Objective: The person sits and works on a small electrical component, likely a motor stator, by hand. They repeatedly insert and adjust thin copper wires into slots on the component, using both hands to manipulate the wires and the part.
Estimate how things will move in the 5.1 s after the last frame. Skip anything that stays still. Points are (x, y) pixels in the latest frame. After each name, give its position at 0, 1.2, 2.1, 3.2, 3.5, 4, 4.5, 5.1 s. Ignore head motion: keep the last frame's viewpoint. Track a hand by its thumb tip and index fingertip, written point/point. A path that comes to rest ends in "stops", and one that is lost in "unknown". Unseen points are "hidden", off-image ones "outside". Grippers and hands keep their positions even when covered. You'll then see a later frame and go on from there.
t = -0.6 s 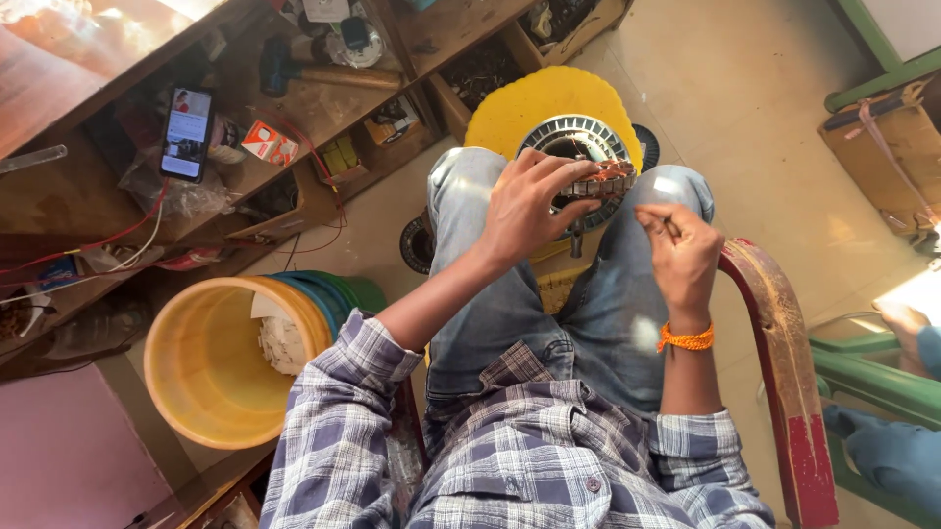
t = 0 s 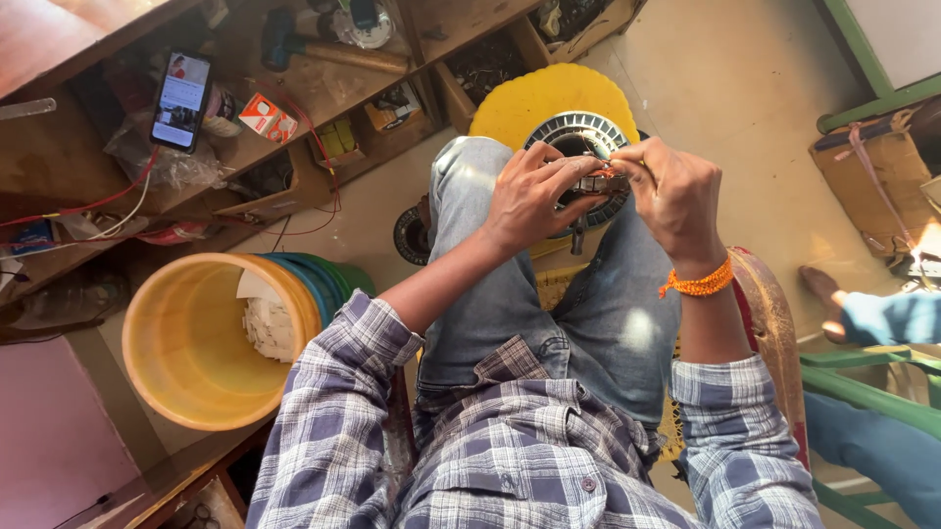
left hand: (599, 204)/(596, 162) (582, 169)/(589, 164) (595, 205)/(596, 164) (613, 178)/(599, 163) (595, 169)/(601, 170) (572, 170)/(577, 165) (572, 168)/(578, 163) (591, 206)/(598, 164)
right hand: (613, 155)/(623, 155) (580, 220)/(582, 218) (630, 166)/(638, 164) (610, 138)/(623, 136) (612, 142)/(624, 139) (578, 211)/(580, 203) (582, 215)/(579, 209) (648, 206)/(651, 198)

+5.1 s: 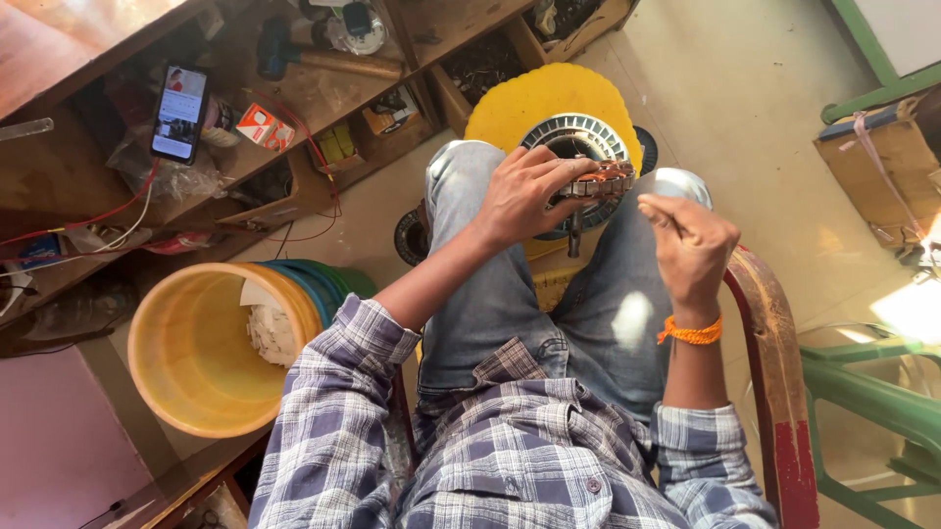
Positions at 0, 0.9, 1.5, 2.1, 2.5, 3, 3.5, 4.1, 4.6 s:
left hand: (588, 205)/(593, 162) (602, 208)/(597, 161) (584, 169)/(590, 169) (580, 168)/(587, 164) (575, 177)/(584, 167) (599, 210)/(607, 165) (599, 208)/(606, 166) (606, 212)/(613, 168) (610, 171)/(601, 162)
right hand: (644, 204)/(647, 195) (618, 144)/(620, 140) (622, 174)/(627, 176) (615, 174)/(614, 169) (572, 225)/(573, 219) (640, 218)/(642, 214) (651, 196)/(649, 197) (623, 148)/(624, 144) (615, 140)/(625, 137)

